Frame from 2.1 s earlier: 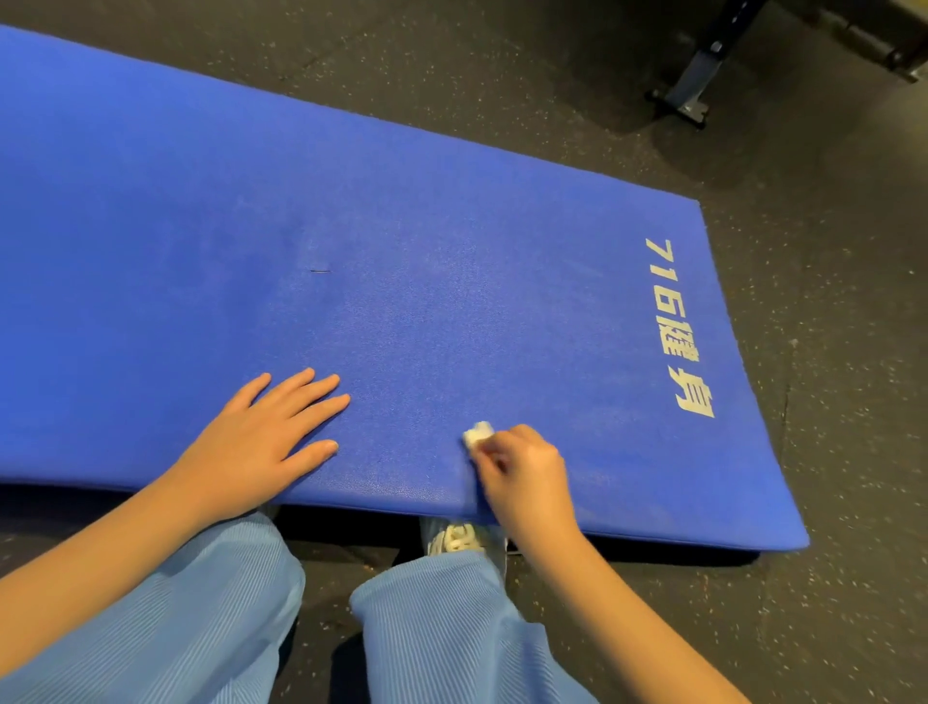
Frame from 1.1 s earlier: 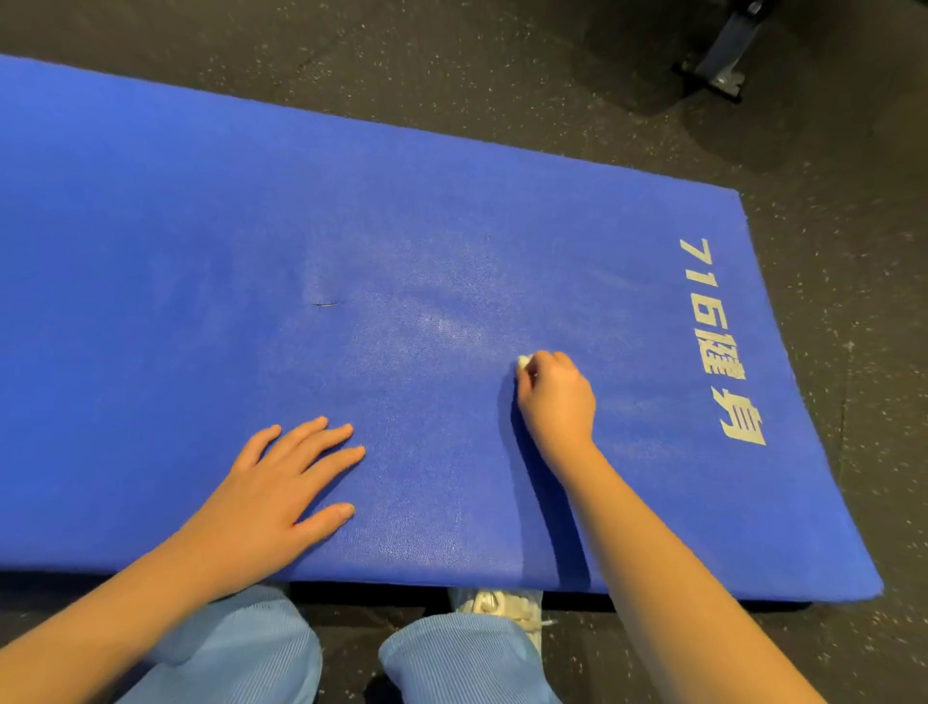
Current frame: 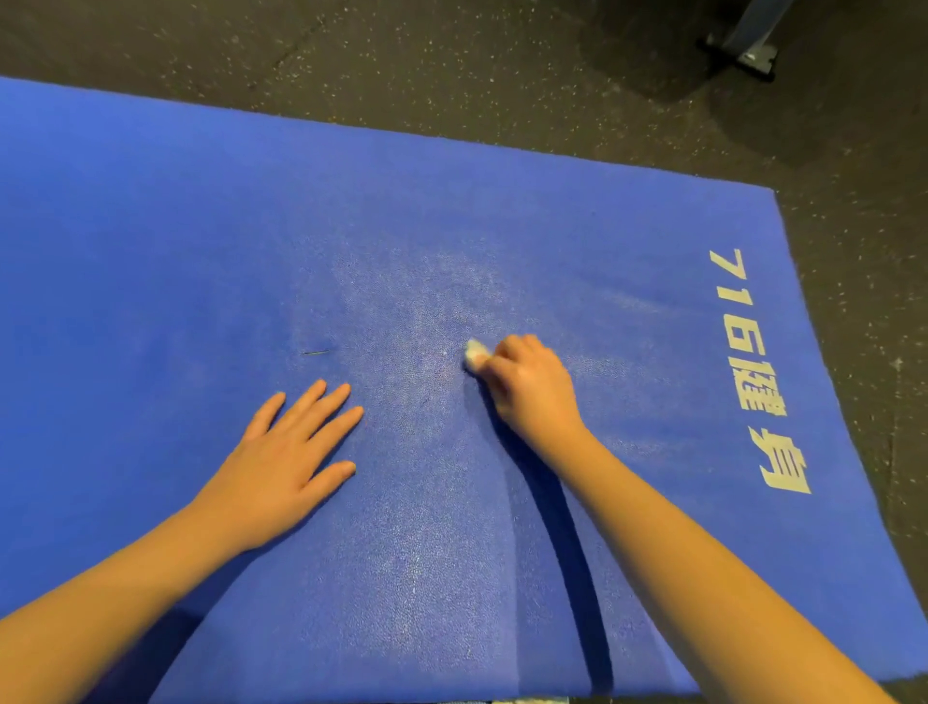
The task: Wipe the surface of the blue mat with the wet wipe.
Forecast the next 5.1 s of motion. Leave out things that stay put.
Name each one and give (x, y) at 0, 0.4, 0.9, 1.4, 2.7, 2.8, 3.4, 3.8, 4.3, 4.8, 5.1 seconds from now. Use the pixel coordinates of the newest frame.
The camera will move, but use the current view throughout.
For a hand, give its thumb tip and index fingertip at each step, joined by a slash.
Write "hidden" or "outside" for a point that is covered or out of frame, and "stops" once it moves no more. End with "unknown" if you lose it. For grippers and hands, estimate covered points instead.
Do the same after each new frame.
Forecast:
crumpled white wet wipe: (476, 354) (479, 332) (501, 278) (489, 245) (442, 161) (453, 156) (385, 156) (378, 205) (441, 217) (442, 254) (469, 259)
left hand: (351, 457)/(353, 412) (347, 420)/(341, 388) (347, 373)/(335, 338) (348, 369)/(339, 337) (331, 323)/(322, 295) (331, 321)/(323, 295) (331, 323)/(323, 298) (330, 321)/(322, 298) (320, 346)/(311, 318) (325, 361)/(310, 328) (324, 358)/(308, 329)
right hand: (486, 372)/(484, 370) (490, 352)/(494, 347) (509, 307)/(501, 286) (456, 290)/(489, 248) (417, 203)/(447, 161) (435, 202)/(455, 154) (364, 204)/(390, 158) (371, 264)/(384, 208) (424, 264)/(442, 218) (409, 308)/(439, 256) (442, 310)/(468, 260)

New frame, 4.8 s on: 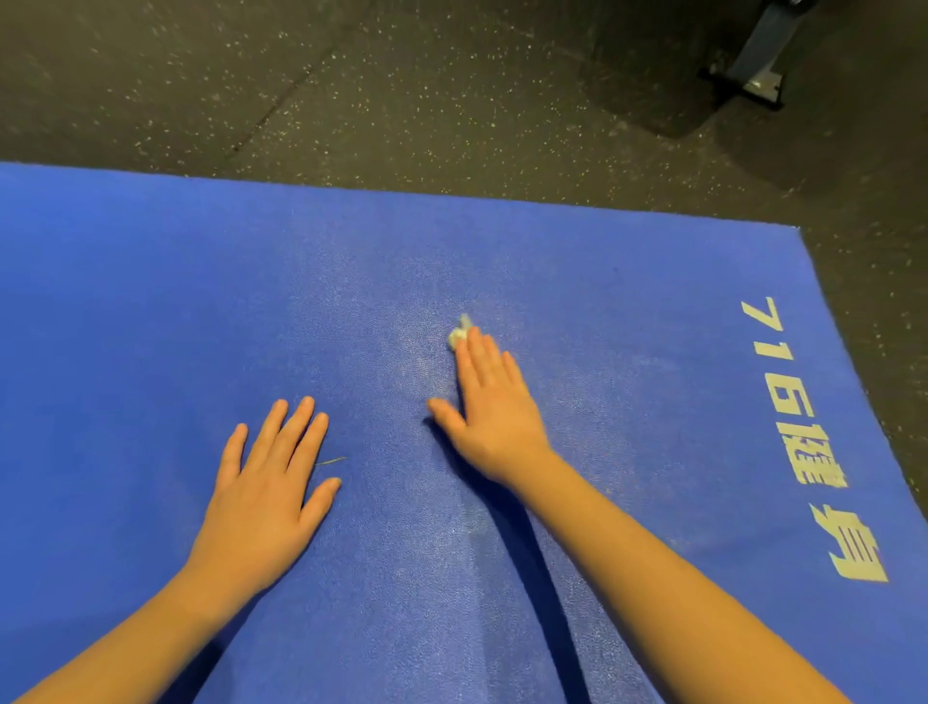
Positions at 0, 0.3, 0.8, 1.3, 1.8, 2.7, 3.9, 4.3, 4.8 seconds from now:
crumpled white wet wipe: (460, 334) (490, 338) (439, 418) (428, 497) (465, 529) outside outside outside outside
blue gym mat: (370, 457) (370, 457) (370, 457) (370, 457) (370, 457) (370, 457) (331, 445) (397, 462) (400, 464)
left hand: (337, 470)/(316, 423) (336, 468)/(313, 424) (346, 527)/(324, 475) (344, 554)/(321, 482) (298, 696)/(286, 561) outside/(270, 619) outside/(230, 695) outside outside/(342, 687)
right hand: (428, 399)/(455, 334) (465, 399)/(488, 336) (418, 505)/(434, 417) (443, 587)/(426, 485) (464, 633)/(460, 509) outside outside outside outside

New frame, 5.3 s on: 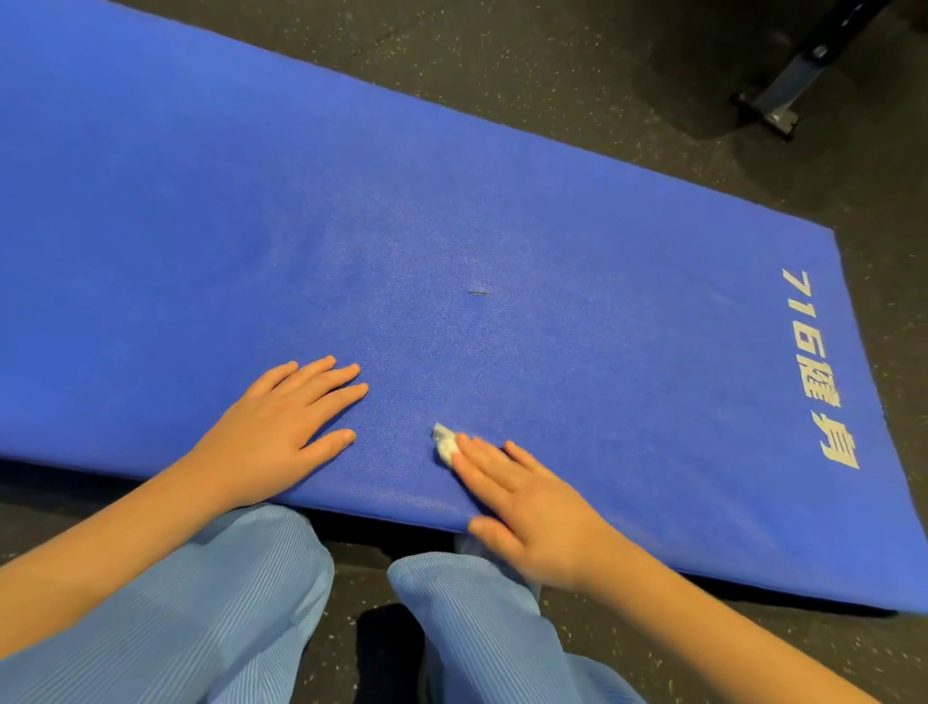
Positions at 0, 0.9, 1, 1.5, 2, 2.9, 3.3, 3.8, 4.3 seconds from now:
crumpled white wet wipe: (445, 444) (505, 303) (484, 297) (442, 293) (469, 245) (519, 159) (521, 137) (453, 112) (469, 126)
left hand: (355, 424)/(359, 391) (351, 429)/(356, 396) (354, 425)/(361, 392) (365, 376)/(366, 355) (369, 318)/(367, 298) (367, 289)/(362, 266) (365, 291)/(361, 268) (357, 292)/(357, 274) (356, 296)/(357, 277)
right hand: (468, 520)/(446, 445) (481, 343)/(503, 299) (451, 339)/(479, 294) (432, 349)/(441, 298) (458, 291)/(472, 248) (489, 183)/(516, 160) (489, 158)/(519, 138) (427, 145)/(452, 113) (451, 168)/(470, 124)

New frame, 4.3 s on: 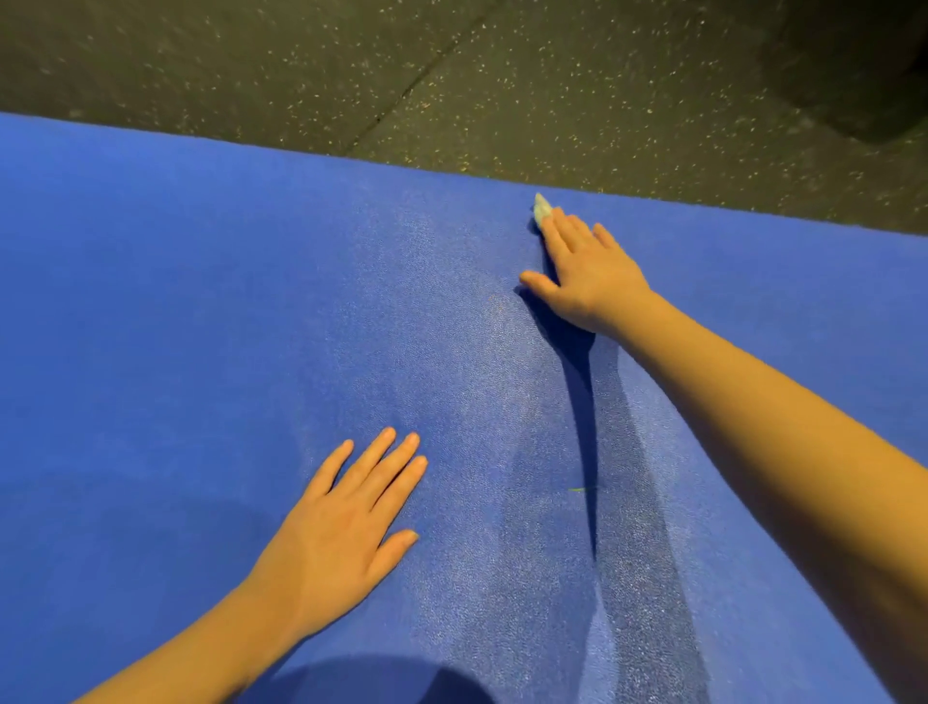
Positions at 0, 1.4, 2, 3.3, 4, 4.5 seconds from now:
crumpled white wet wipe: (542, 212) (515, 425) (487, 614) outside outside outside
left hand: (414, 517)/(411, 461) (413, 600)/(397, 493) (381, 697)/(370, 552) outside/(358, 613) outside outside
right hand: (522, 275)/(543, 205) (513, 502)/(522, 414) outside/(485, 584) outside outside outside

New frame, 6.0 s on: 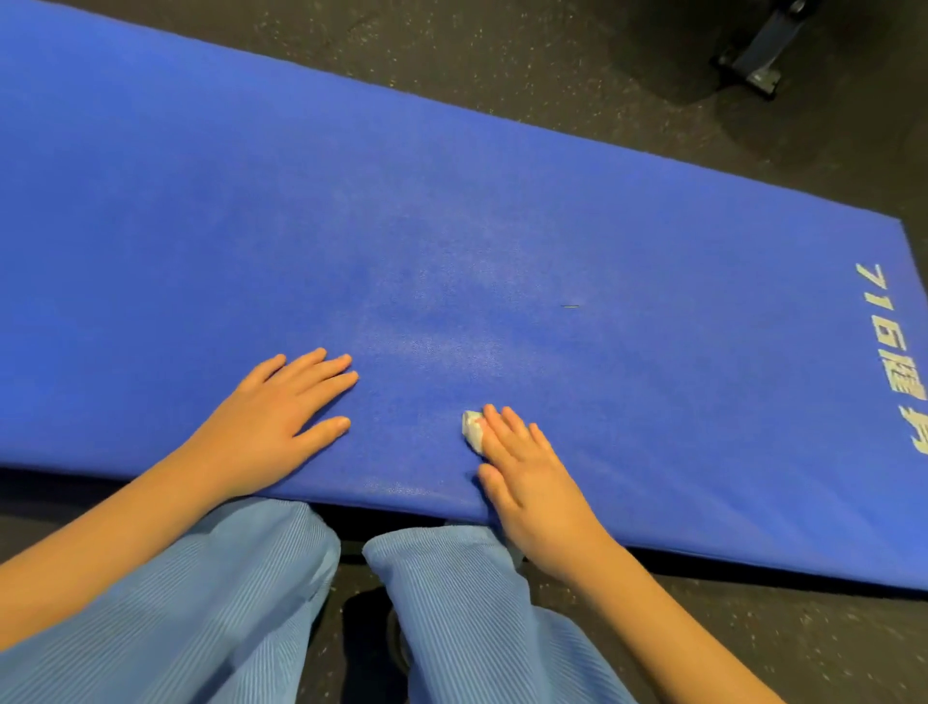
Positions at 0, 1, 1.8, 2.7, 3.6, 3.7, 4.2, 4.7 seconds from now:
crumpled white wet wipe: (474, 431) (454, 419) (437, 336) (469, 258) (494, 181) (473, 176) (457, 146) (472, 137)
blue gym mat: (450, 302) (430, 307) stops
left hand: (346, 421)/(355, 370) (347, 415)/(349, 387) (359, 369)/(353, 350) (363, 316)/(362, 289) (362, 263)/(358, 253) (359, 252)/(355, 242) (355, 254)/(356, 238) (353, 257)/(354, 241)
right hand: (483, 467)/(467, 414) (452, 474)/(449, 402) (413, 380)/(433, 329) (457, 285)/(474, 249) (472, 200)/(501, 175) (450, 200)/(478, 168) (441, 169)/(461, 137) (450, 162)/(480, 132)

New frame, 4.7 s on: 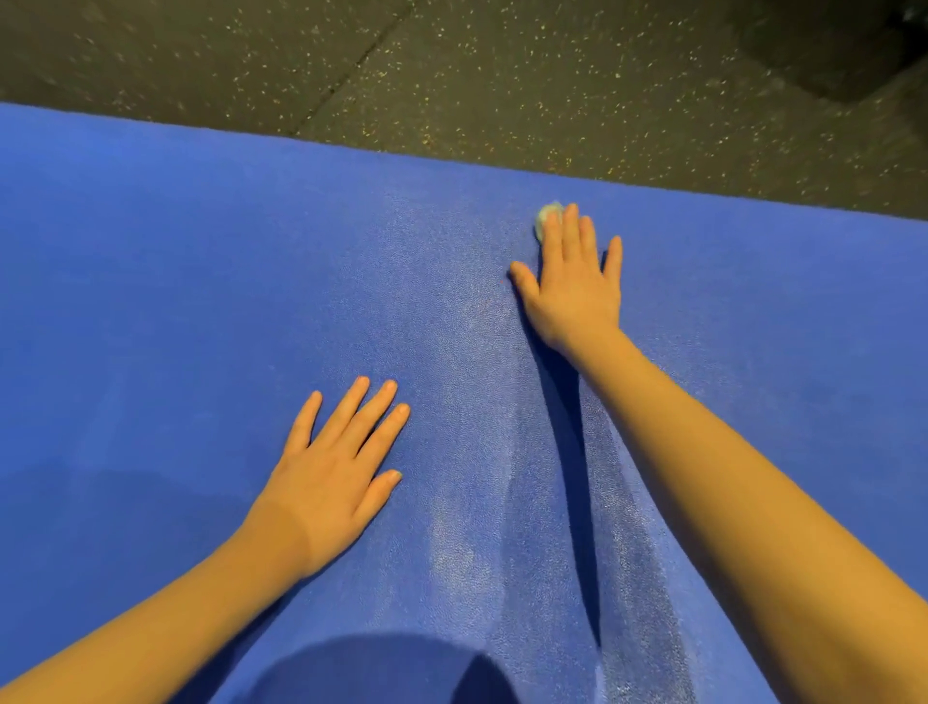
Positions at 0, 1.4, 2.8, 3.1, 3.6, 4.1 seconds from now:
crumpled white wet wipe: (548, 221) (456, 289) (499, 517) (502, 548) (533, 654) (523, 674)
left hand: (394, 456)/(392, 406) (394, 479)/(383, 422) (384, 603)/(366, 506) (373, 613)/(356, 535) (369, 648)/(348, 561) (367, 680)/(346, 585)
right hand: (518, 263)/(558, 209) (459, 343)/(457, 274) (480, 587)/(474, 514) (467, 642)/(465, 546) outside/(497, 622) outside/(490, 652)

